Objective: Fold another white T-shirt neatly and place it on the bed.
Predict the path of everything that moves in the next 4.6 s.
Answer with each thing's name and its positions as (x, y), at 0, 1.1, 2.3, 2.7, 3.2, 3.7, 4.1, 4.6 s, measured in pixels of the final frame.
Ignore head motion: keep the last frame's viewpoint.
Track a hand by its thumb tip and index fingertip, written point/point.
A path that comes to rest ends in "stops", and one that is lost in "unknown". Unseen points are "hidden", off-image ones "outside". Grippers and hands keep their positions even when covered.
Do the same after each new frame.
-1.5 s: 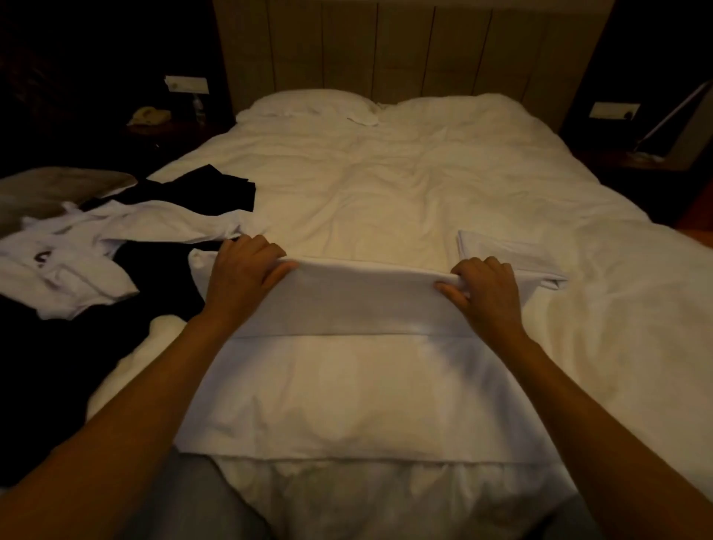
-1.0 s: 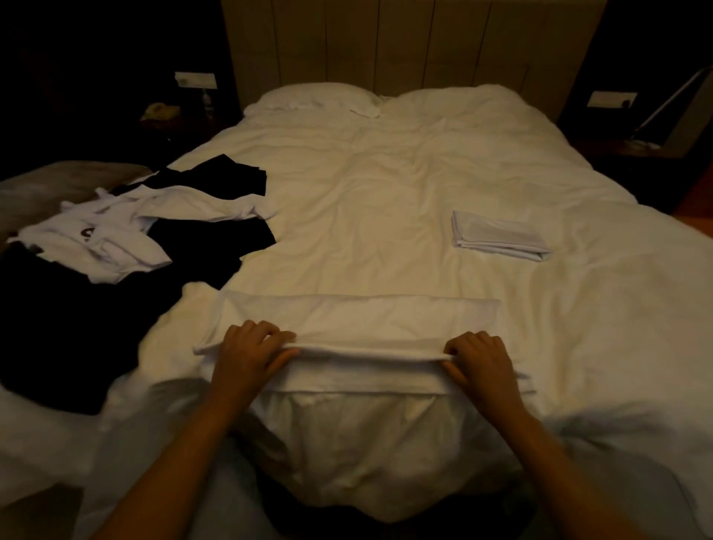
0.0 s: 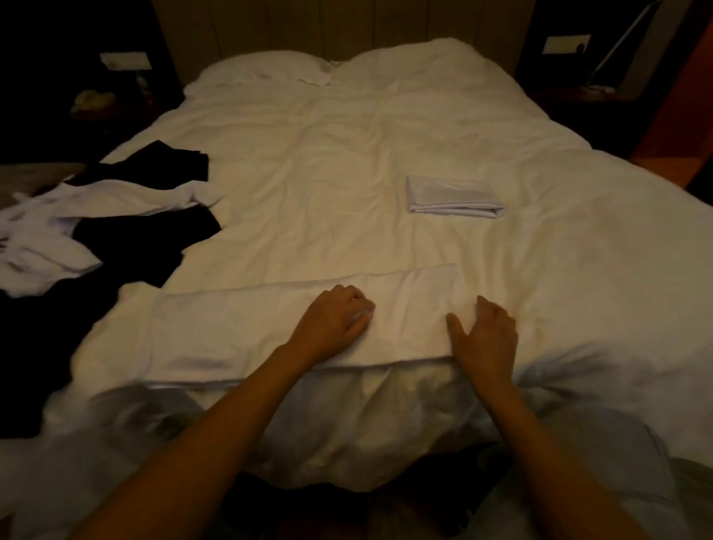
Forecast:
plain white folded T-shirt: (306, 328) (304, 324) (317, 327) (295, 325) (292, 325) (286, 323) (299, 325) (312, 328)
left hand: (369, 313)/(370, 309) (412, 274)/(402, 265) (156, 356)/(149, 358) (152, 376)/(144, 386) (140, 391)/(140, 392) (132, 382)/(135, 375) (128, 352)/(124, 343) (286, 320)/(283, 308)
right hand: (452, 316)/(478, 304) (450, 288)/(455, 279) (184, 305)/(197, 295) (167, 294)/(175, 301) (162, 298)/(173, 301) (159, 288)/(174, 296) (186, 290)/(192, 283) (333, 306)/(345, 292)

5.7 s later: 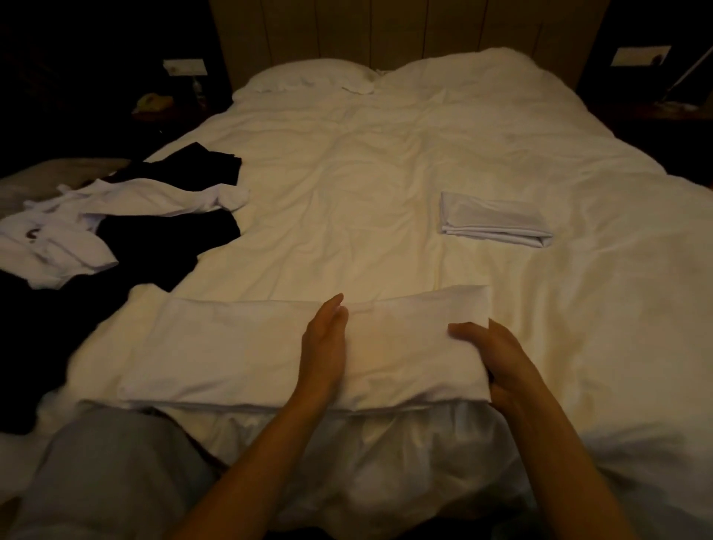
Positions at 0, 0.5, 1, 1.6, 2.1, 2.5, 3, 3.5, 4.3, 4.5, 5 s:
plain white folded T-shirt: (312, 351) (290, 349) (227, 339) (196, 349) (203, 351) (208, 351) (232, 351) (257, 344) (489, 250) (500, 208) (497, 213)
left hand: (338, 309)/(340, 294) (330, 302)/(350, 312) (234, 283)/(261, 287) (134, 311)/(189, 315) (169, 324)/(150, 351) (151, 323)/(143, 313) (164, 321)/(145, 314) (190, 317)/(206, 322) (439, 215)/(441, 218) (455, 175)/(454, 180) (442, 207)/(439, 203)
right hand: (447, 331)/(446, 319) (359, 276)/(359, 273) (225, 253)/(247, 258) (164, 318)/(181, 320) (213, 302)/(226, 288) (223, 339)/(247, 310) (287, 333)/(329, 309) (310, 328)/(312, 322) (548, 244)/(548, 243) (554, 199)/(555, 199) (550, 219)/(562, 213)

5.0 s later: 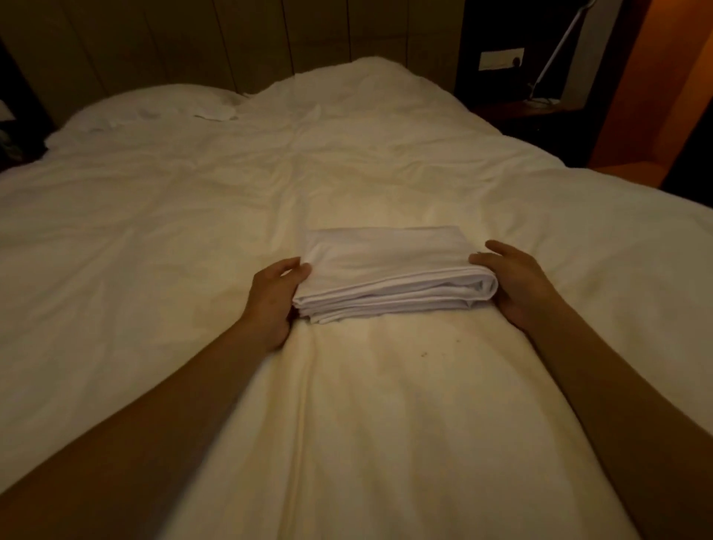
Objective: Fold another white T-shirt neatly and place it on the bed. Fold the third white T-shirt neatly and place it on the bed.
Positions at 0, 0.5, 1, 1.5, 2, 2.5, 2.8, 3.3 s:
left hand: (310, 269)/(306, 262) (332, 250)/(324, 225) (334, 277)/(324, 243) unknown
right hand: (467, 259)/(480, 245) (475, 242)/(478, 225) (433, 269)/(429, 266) outside/(37, 359) unknown

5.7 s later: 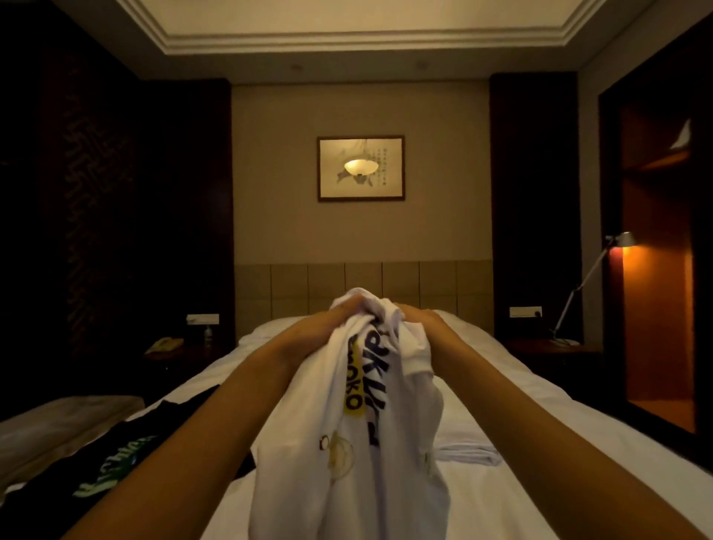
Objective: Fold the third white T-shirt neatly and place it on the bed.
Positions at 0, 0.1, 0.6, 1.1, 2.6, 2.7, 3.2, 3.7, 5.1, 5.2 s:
white Sakura cartoon print T-shirt: (356, 423) (341, 412) (345, 386) (368, 425) (313, 425) (319, 428) (327, 434) (332, 456) (327, 509) (330, 496)
left hand: (377, 307)/(378, 324) (345, 272)/(353, 294) (292, 255)/(326, 283) (286, 283)/(312, 323) (229, 226)/(242, 254) (235, 231)/(247, 257) (271, 271)/(267, 295) (255, 260)/(242, 287) (282, 401)/(262, 418) (287, 384)/(266, 400)
right hand: (391, 308)/(379, 318) (397, 299)/(368, 321) (375, 302)/(360, 307) (363, 272)/(360, 283) (395, 319)/(381, 315) (398, 304)/(391, 309) (410, 259)/(405, 273) (419, 289)/(420, 300) (387, 393)/(385, 398) (385, 380)/(385, 385)

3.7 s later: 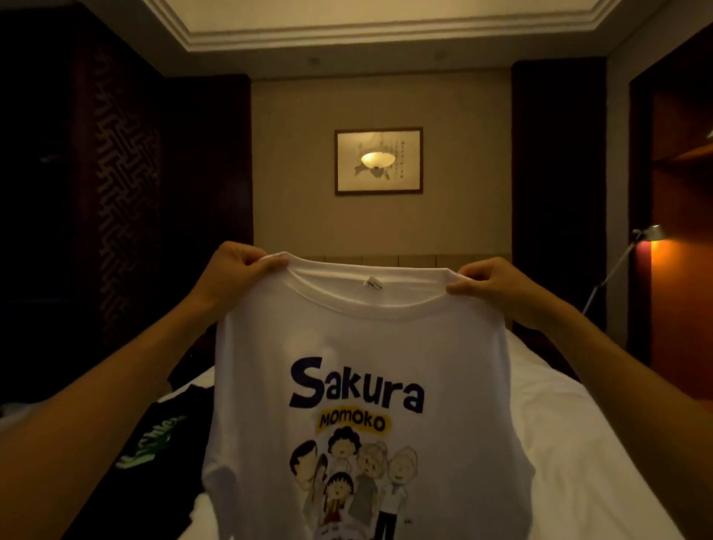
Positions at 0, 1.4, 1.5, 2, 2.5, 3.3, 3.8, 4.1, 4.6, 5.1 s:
white Sakura cartoon print T-shirt: (362, 434) (349, 489) (351, 478) (344, 441) (346, 467) (344, 478) stops
left hand: (288, 253)/(274, 278) (304, 387)/(286, 403) (309, 372)/(290, 386) (307, 358)/(291, 360) (309, 390)/(296, 396) (332, 410)/(325, 409) (323, 448)/(314, 442) (314, 483)/(306, 475) (308, 539)/(298, 528) outside
right hand: (442, 282)/(443, 293) (406, 383)/(404, 388) (404, 371)/(403, 375) (386, 356)/(392, 360) (374, 386)/(380, 391) (357, 408)/(358, 419) (367, 445)/(371, 444) (374, 482)/(380, 480) outside/(393, 534) outside

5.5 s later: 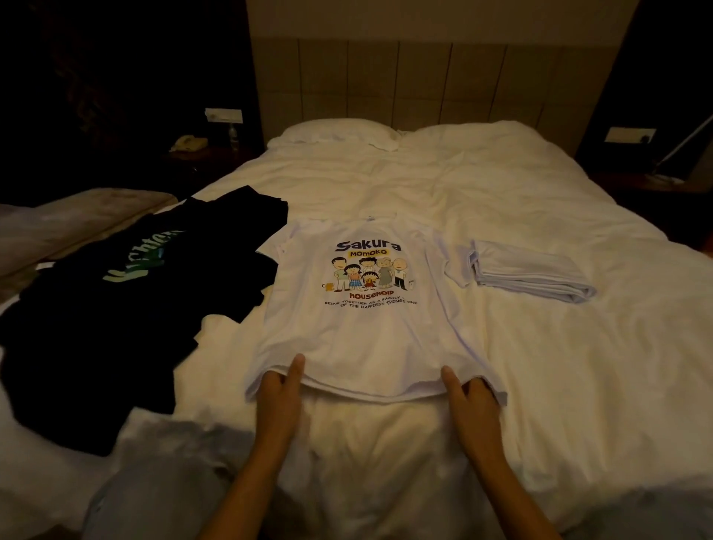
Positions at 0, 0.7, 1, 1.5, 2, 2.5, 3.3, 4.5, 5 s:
white Sakura cartoon print T-shirt: (369, 301) (370, 300) (368, 300) (366, 302) (366, 303) (368, 301) (369, 309) (354, 336) (344, 355)
left hand: (298, 358)/(298, 353) (256, 363)/(259, 352) (239, 361)/(243, 360) (254, 364)/(251, 363) (250, 367)/(258, 363) (270, 380)/(272, 369) (301, 410)/(306, 410) (404, 270)/(395, 260) (409, 252)/(401, 250)
right hand: (445, 369)/(447, 383) (501, 378)/(503, 371) (503, 368)/(504, 371) (494, 373)/(504, 379) (538, 371)/(517, 378) (515, 380)/(510, 379) (466, 413)/(459, 419) (446, 265)/(459, 271) (455, 247)/(457, 258)

